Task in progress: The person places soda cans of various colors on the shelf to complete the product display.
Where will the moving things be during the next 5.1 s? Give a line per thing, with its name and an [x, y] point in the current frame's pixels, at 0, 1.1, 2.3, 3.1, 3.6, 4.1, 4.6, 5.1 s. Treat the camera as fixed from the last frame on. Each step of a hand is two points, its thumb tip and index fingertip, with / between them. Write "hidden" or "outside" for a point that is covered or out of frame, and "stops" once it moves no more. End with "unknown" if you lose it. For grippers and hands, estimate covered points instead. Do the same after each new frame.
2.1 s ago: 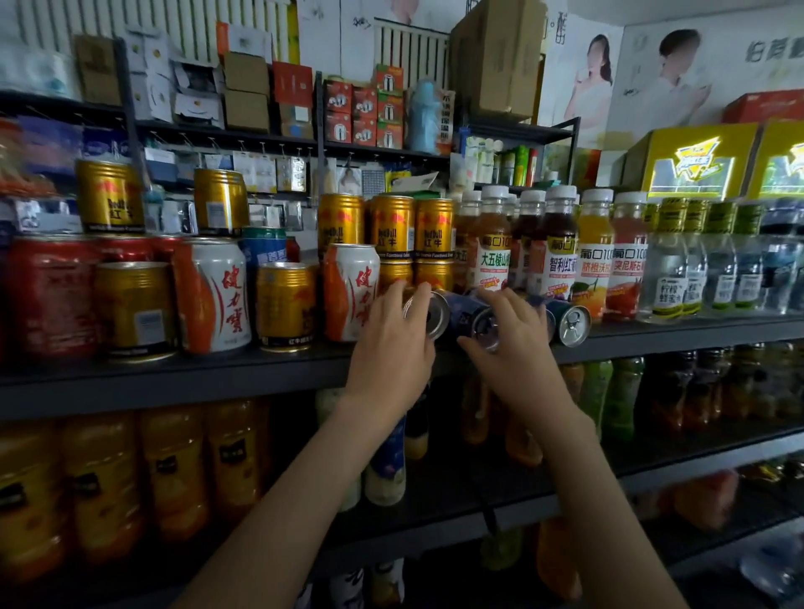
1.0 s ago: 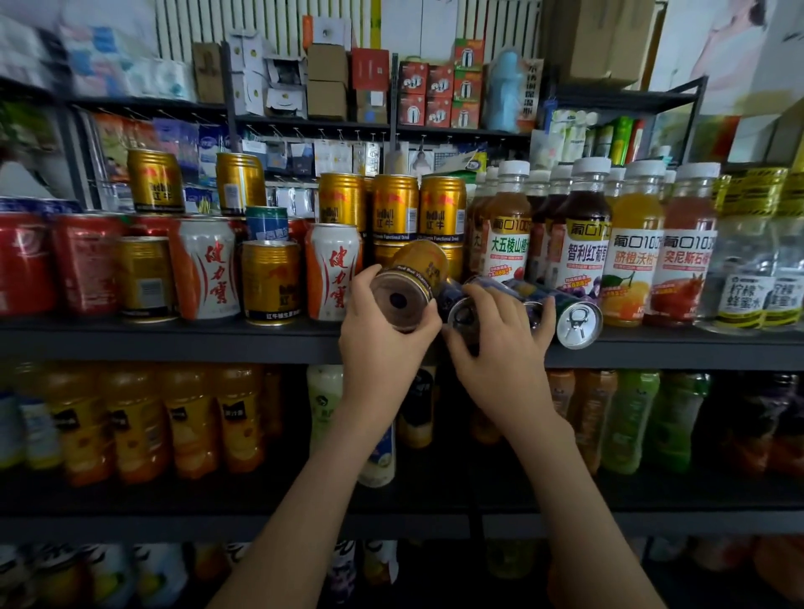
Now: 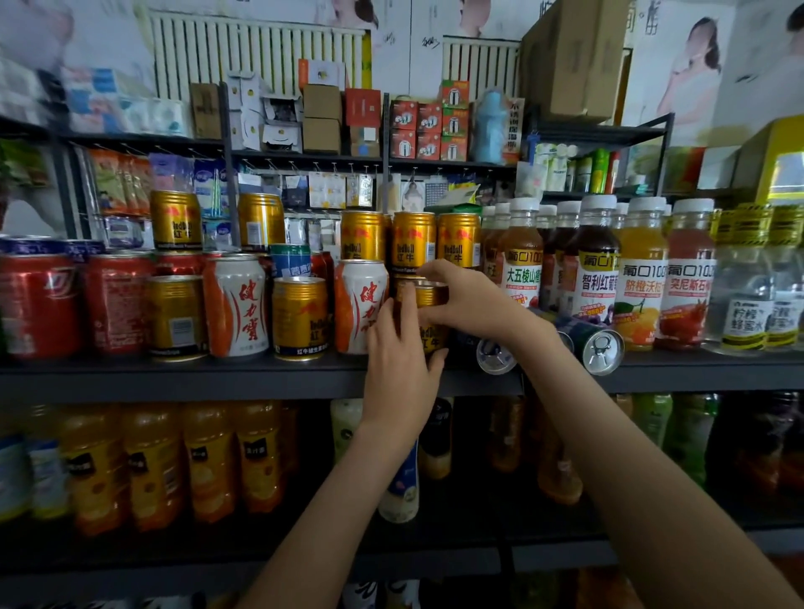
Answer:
tall blue almond drink can: [487, 350] [497, 301] [503, 298] [503, 298] [503, 298] [503, 298] [478, 295] [465, 300]
tall blue almond drink can: hidden hidden [536, 339] [541, 292] [540, 292] [520, 309] [528, 294] [509, 300]
blue can with green rim: [590, 344] [590, 344] hidden [582, 333] [576, 300] [550, 304] stops
left hand: [443, 340]/[405, 275] [494, 317]/[466, 288] [511, 369]/[513, 307] [560, 284]/[509, 237] [542, 282]/[519, 258] [535, 262]/[511, 239] [525, 298]/[512, 239] [492, 380]/[487, 343]
right hand: [405, 309]/[415, 262] [475, 310]/[498, 263] [520, 358]/[538, 309] [577, 350]/[609, 306] [572, 261]/[611, 241] [540, 317]/[563, 282] [533, 342]/[568, 285] [523, 386]/[530, 343]

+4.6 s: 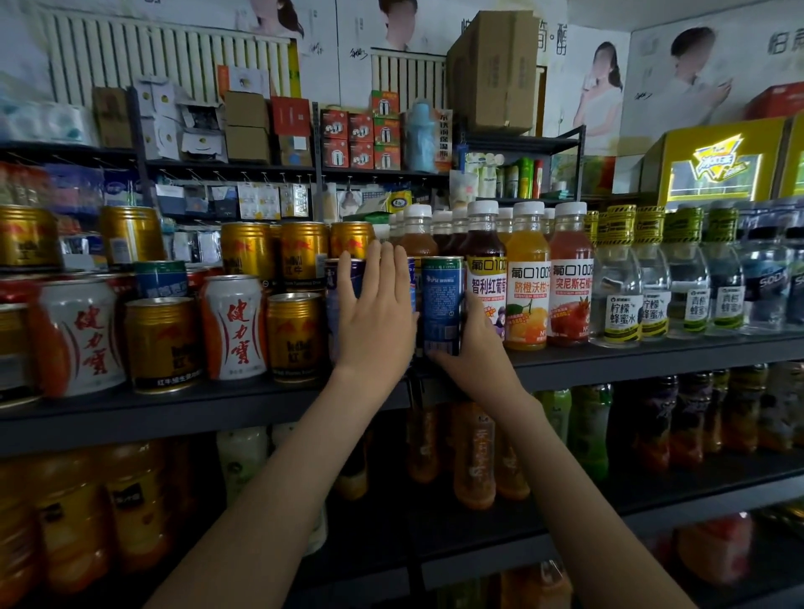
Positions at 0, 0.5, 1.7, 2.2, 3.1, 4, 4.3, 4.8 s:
tall blue almond drink can: [410, 301] [386, 313] stops
gold Red Bull can: hidden hidden outside outside outside outside outside [207, 163]
left hand: [412, 305]/[392, 246] [379, 394]/[374, 355] outside outside outside outside outside [112, 232]/[127, 187]
right hand: [426, 349]/[458, 290] [407, 398]/[412, 352] outside outside outside outside outside [168, 144]/[204, 141]

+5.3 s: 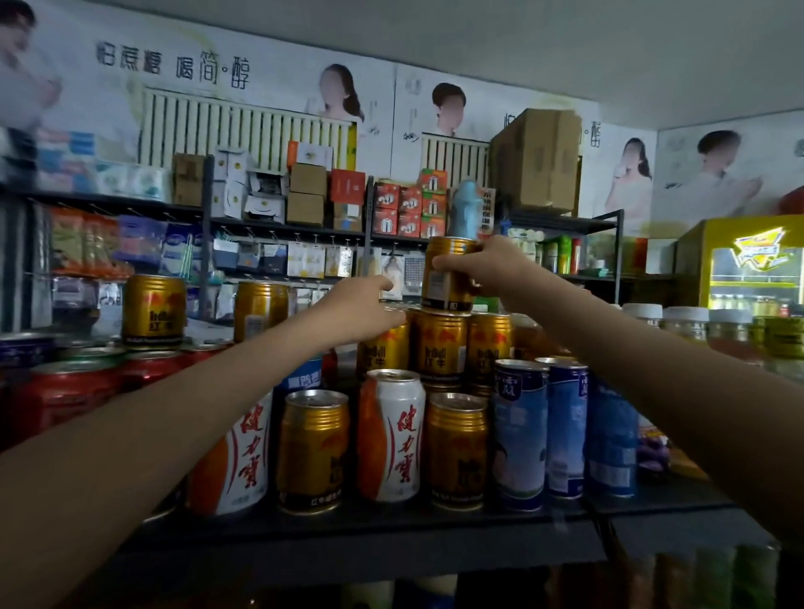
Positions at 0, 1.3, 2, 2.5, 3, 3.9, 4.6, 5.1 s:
gold Red Bull can: [155, 310] hidden [145, 309] [170, 311] [201, 262] [387, 268] stops
gold Red Bull can: [261, 311] [261, 311] [258, 315] [266, 295] [336, 219] [522, 274] [494, 275] [492, 277]
left hand: [407, 311]/[394, 277] [256, 299]/[250, 282] [133, 290]/[145, 260] [190, 307]/[144, 274] [224, 273]/[201, 247] [408, 279]/[398, 262] [414, 279]/[398, 258] [417, 276]/[389, 264]
right hand: [431, 264]/[448, 259] [341, 245]/[373, 182] [221, 305]/[254, 308] [229, 293]/[258, 283] [306, 209]/[333, 201] [505, 268]/[523, 264] [481, 274]/[495, 266] [479, 295]/[484, 286]

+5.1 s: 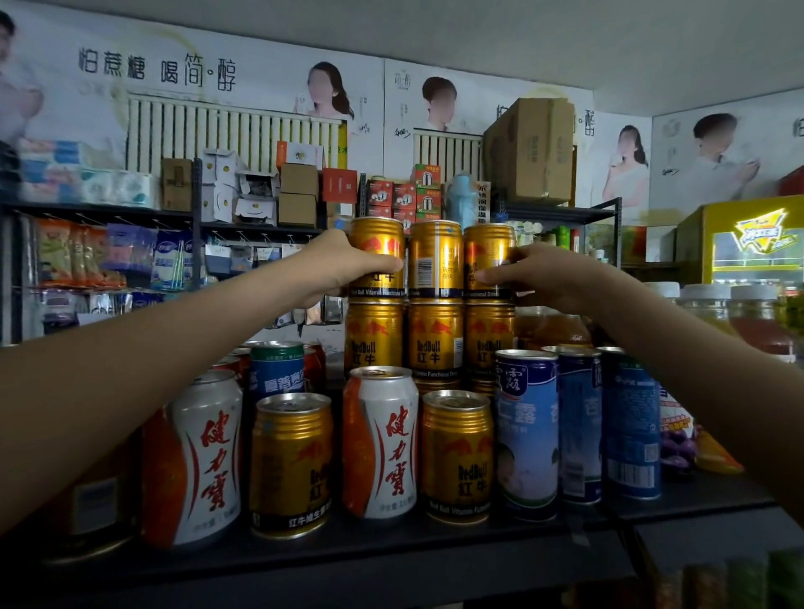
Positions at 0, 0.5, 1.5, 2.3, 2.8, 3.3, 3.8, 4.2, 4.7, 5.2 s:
gold Red Bull can: [291, 465] [291, 465] hidden [314, 452] [283, 502] [250, 550] [238, 542] [242, 526] [239, 521] [243, 514]
gold Red Bull can: [88, 502] [88, 502] [88, 502] [88, 502] [88, 502] [88, 502] [92, 456] [89, 467] [93, 476] [75, 482]
left hand: [406, 262]/[376, 252] [404, 281]/[369, 257] [329, 456]/[314, 392] [328, 464]/[321, 402] [239, 477]/[269, 421] [72, 523]/[44, 430] [114, 479]/[80, 399] [126, 482]/[64, 406] [119, 491]/[18, 422] [110, 493]/[14, 425]
right hand: [476, 281]/[481, 271] [485, 291]/[493, 267] [396, 476]/[413, 410] [297, 541]/[353, 447] [227, 537]/[330, 440] outside/[304, 479] [154, 601]/[297, 476] [170, 578]/[300, 467] [171, 570]/[303, 458] [177, 565]/[298, 445]

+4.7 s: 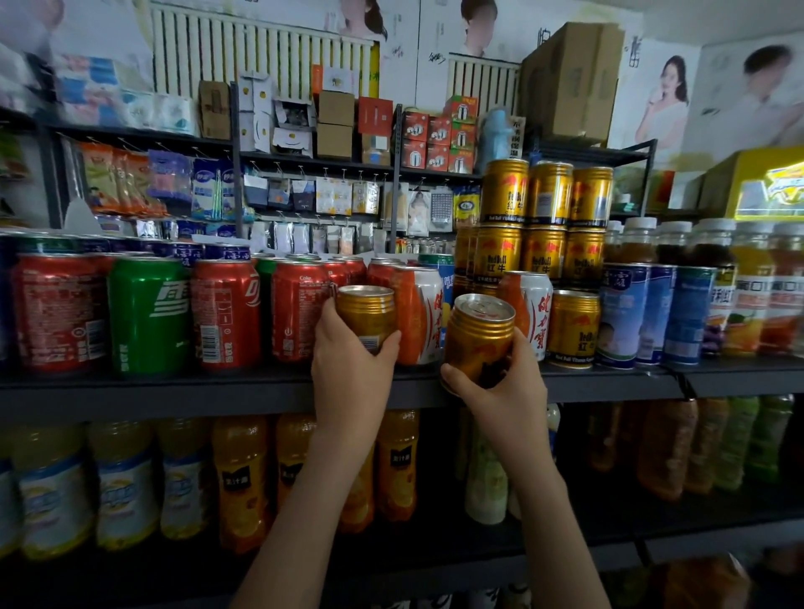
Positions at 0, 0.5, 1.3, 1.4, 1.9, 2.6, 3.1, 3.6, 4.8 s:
gold Red Bull can: [479, 343] [467, 341] [570, 248] [591, 224] [561, 255] [558, 263] stops
gold Red Bull can: [366, 324] [363, 325] [475, 253] [486, 248] [519, 241] [525, 237] [574, 196] [610, 154] [597, 183]
left hand: [400, 328]/[328, 288] [402, 326]/[335, 288] [509, 262]/[463, 210] [518, 253]/[473, 202] [555, 237]/[503, 198] [556, 231]/[513, 202] [608, 191]/[563, 155] [636, 163]/[597, 141] [570, 253]/[545, 228]
right hand: [441, 367]/[498, 317] [444, 365]/[490, 311] [577, 280]/[613, 198] [598, 255]/[628, 168] [578, 274]/[566, 216] [570, 269]/[564, 220] [620, 158]/[583, 169] [600, 195]/[590, 169] [582, 239]/[596, 196]

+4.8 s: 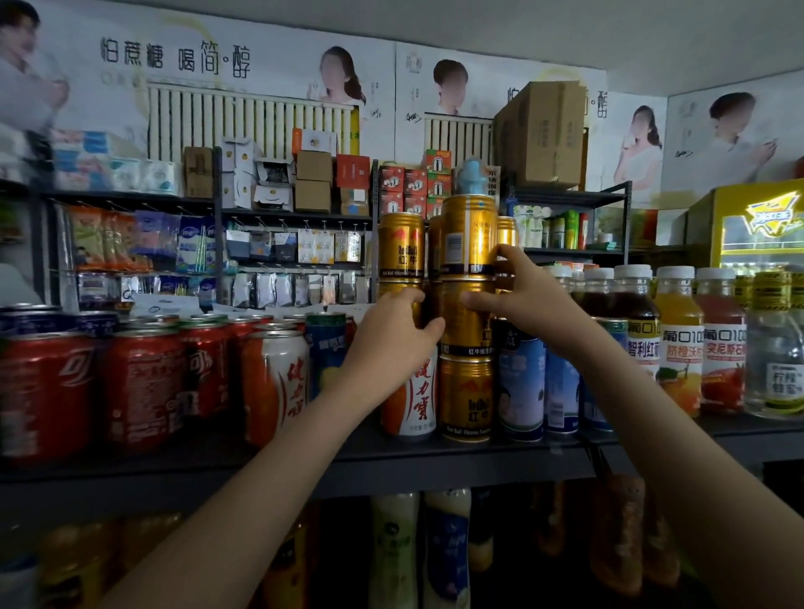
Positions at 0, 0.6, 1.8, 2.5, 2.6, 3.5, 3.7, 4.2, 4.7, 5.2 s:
orange and white Jianlibao can: [410, 392] [409, 380] outside outside outside outside outside outside outside [53, 232]
left hand: [445, 311]/[426, 284] [439, 377]/[397, 361] outside outside outside outside outside outside outside [27, 297]/[50, 287]
right hand: [458, 295]/[481, 248] [450, 354]/[476, 290] outside outside outside outside outside outside outside [33, 208]/[65, 214]

